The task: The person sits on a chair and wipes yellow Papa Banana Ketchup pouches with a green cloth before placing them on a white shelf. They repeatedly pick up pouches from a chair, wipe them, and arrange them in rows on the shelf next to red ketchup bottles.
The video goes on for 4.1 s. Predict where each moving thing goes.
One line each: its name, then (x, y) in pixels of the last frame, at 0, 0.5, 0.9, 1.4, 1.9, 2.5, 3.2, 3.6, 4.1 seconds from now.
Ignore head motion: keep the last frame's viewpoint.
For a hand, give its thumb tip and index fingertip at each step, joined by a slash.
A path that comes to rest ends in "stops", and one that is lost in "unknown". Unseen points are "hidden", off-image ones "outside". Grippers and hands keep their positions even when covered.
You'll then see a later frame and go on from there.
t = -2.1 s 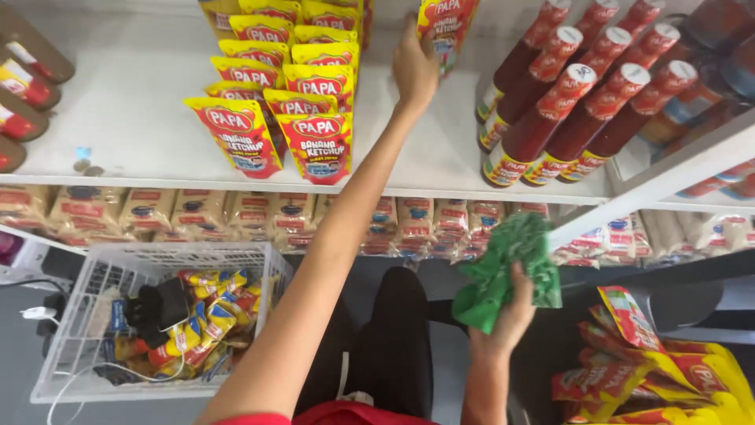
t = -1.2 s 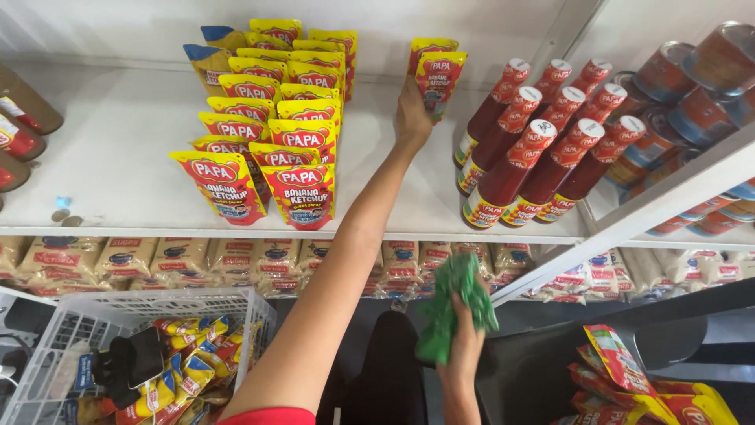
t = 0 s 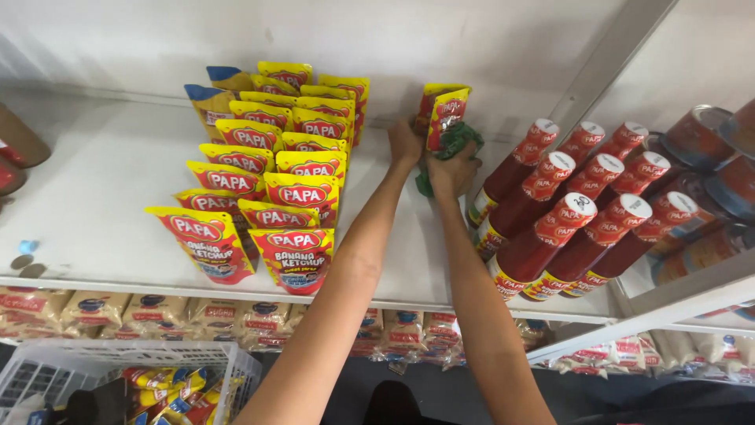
green patterned cloth: (453, 144) (455, 145) (457, 145) (464, 145) (457, 148) (455, 151) (451, 147) (450, 148) (457, 124)
left hand: (425, 128)/(424, 121) (433, 141)/(429, 130) (437, 146)/(435, 120) (434, 144)/(435, 121) (426, 141)/(415, 124) (416, 143)/(409, 129) (424, 151)/(428, 145) (416, 157)/(425, 148) (442, 151)/(430, 134)
right hand: (428, 150)/(469, 143) (434, 150)/(483, 143) (442, 147)/(474, 146) (451, 160)/(480, 147) (444, 162)/(475, 150) (446, 169)/(471, 152) (445, 163)/(467, 148) (450, 168)/(469, 153) (438, 145)/(464, 114)

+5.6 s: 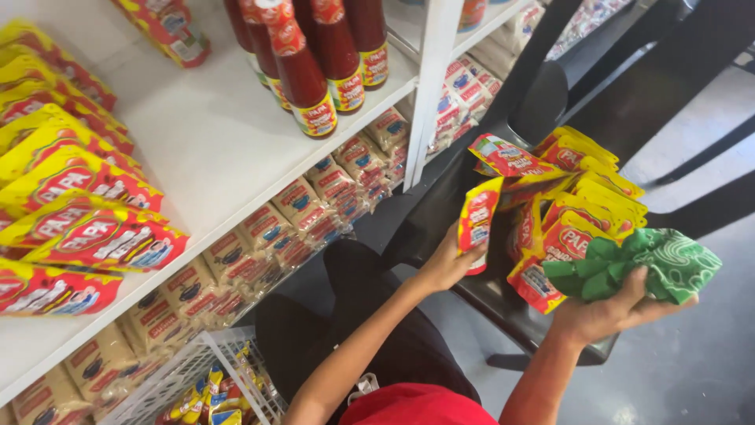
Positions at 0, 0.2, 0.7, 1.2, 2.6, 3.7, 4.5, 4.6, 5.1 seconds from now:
green patterned cloth: (637, 264) (529, 221) (342, 210) (324, 219) (259, 240) outside outside stops
yellow and red Papa ketchup pouch: (478, 222) (436, 215) (359, 248) (331, 267) (284, 265) (176, 4) (194, 34) (190, 31) (188, 30)
left hand: (483, 247)/(483, 229) (436, 235)/(432, 204) (302, 235)/(347, 224) (290, 278)/(307, 238) (211, 302)/(230, 242) (140, 42)/(135, 38) (151, 58)/(148, 50) stops
right hand: (643, 275)/(695, 293) (511, 227)/(572, 217) (339, 230)/(326, 215) (314, 234)/(311, 220) (272, 262)/(246, 244) outside outside outside outside

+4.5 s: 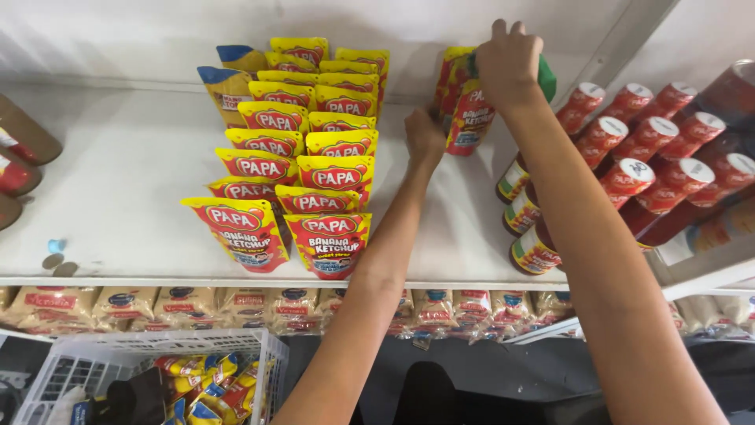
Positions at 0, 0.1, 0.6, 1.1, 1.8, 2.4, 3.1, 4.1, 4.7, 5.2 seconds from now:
green patterned cloth: (540, 78) (540, 76) (540, 75) (493, 22) outside outside outside outside (391, 411) (487, 236)
yellow and red Papa ketchup pouch: hidden hidden hidden hidden hidden outside outside (482, 409) (420, 338) (472, 284)
left hand: (438, 121)/(439, 115) (442, 122)/(440, 114) (444, 121)/(440, 112) (443, 91)/(429, 59) outside outside (502, 400)/(537, 404) outside/(471, 386) (385, 384)/(398, 377) (459, 307)/(468, 254)
right hand: (502, 72)/(504, 60) (502, 72)/(504, 58) (505, 67)/(507, 54) (539, 29)/(530, 11) outside outside outside outside/(515, 416) outside/(389, 403) (494, 270)/(482, 230)

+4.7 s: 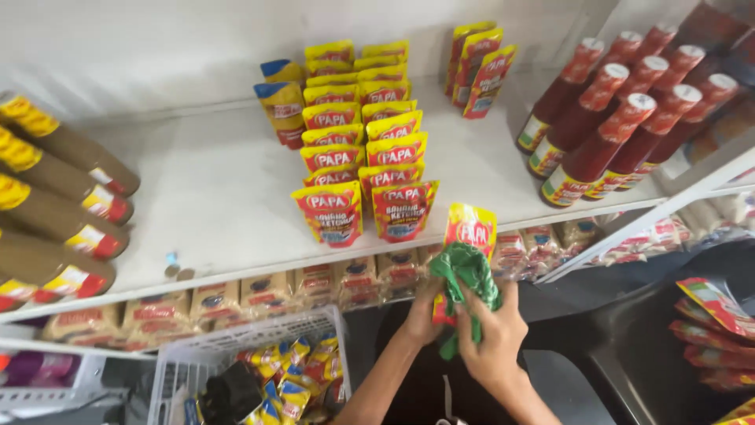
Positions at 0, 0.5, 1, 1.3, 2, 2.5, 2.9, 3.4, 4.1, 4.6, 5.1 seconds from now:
green patterned cloth: (465, 283) (517, 137) (545, 27) (534, 28) (543, 31) (546, 24) (548, 31) (547, 34) (505, 18) (631, 103) outside
yellow and red Papa ketchup pouch: (465, 250) (504, 189) (488, 88) (483, 86) (486, 87) (488, 87) (490, 84) (487, 86) (489, 82) (514, 94) (514, 94)
left hand: (446, 284)/(456, 278) (499, 206)/(498, 165) (475, 106)/(471, 91) (472, 108)/(468, 90) (458, 98)/(457, 77) (476, 110)/(455, 91) (480, 113)/(473, 95) (479, 115)/(472, 97) (485, 108)/(466, 86) (660, 254)/(678, 229) (683, 327)/(737, 301)
right hand: (468, 301)/(463, 276) (527, 161)/(512, 134) (499, 45)/(497, 43) (492, 42)/(497, 38) (502, 42)/(503, 36) (504, 37)/(503, 25) (504, 37)/(506, 33) (503, 45)/(502, 37) (522, 19)/(533, 11) (687, 129)/(665, 86) outside

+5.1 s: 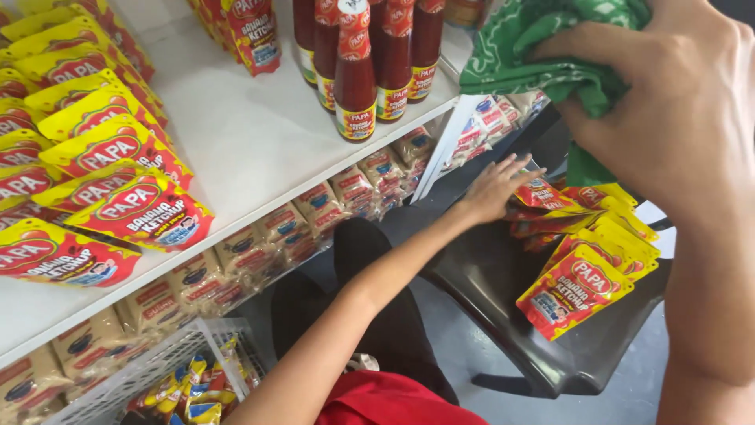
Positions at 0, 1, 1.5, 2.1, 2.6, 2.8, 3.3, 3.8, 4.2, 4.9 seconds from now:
green patterned cloth: (549, 59) (367, 225) (368, 197) (360, 257) (318, 253) (310, 230) (297, 52) outside outside outside
yellow and red Papa ketchup pouch: (540, 192) (364, 214) (347, 248) (339, 249) (332, 219) (331, 262) (284, 110) (262, 33) (281, 43) (278, 33)
left hand: (511, 210)/(540, 174) (325, 242)/(339, 199) (333, 270)/(328, 226) (342, 299)/(334, 226) (304, 257)/(319, 235) (319, 271)/(312, 226) (310, 163)/(277, 117) (267, 55)/(246, 46) (258, 60)/(254, 53) (255, 69)/(246, 50)
right hand: (579, 103)/(549, 46) (382, 240)/(362, 227) (374, 224)/(358, 203) (357, 259)/(360, 224) (325, 271)/(322, 253) (322, 248)/(315, 226) (295, 97)/outside outside outside outside

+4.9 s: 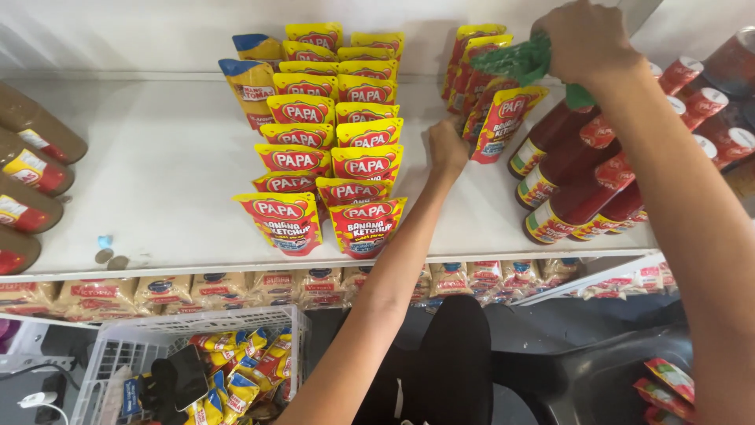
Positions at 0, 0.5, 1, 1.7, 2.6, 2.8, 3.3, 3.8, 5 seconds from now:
green patterned cloth: (521, 61) (547, 61) (548, 95) (574, 90) outside outside (645, 388) (506, 374) (482, 321)
yellow and red Papa ketchup pouch: (670, 378) (670, 378) (670, 378) (670, 378) (670, 378) (693, 395) (585, 340) (501, 296) (456, 311)
left hand: (466, 140)/(466, 123) (473, 126)/(466, 111) (457, 115)/(460, 102) (466, 122)/(460, 114) (651, 387)/(731, 392) (667, 387)/(715, 388) (593, 402)/(619, 333) (482, 373)/(499, 294) (465, 367)/(453, 301)
right hand: (549, 55)/(546, 49) (578, 75)/(578, 62) (578, 108)/(585, 75) (631, 96)/(610, 61) outside outside (617, 389)/(644, 380) (500, 366)/(502, 357) (474, 331)/(478, 304)

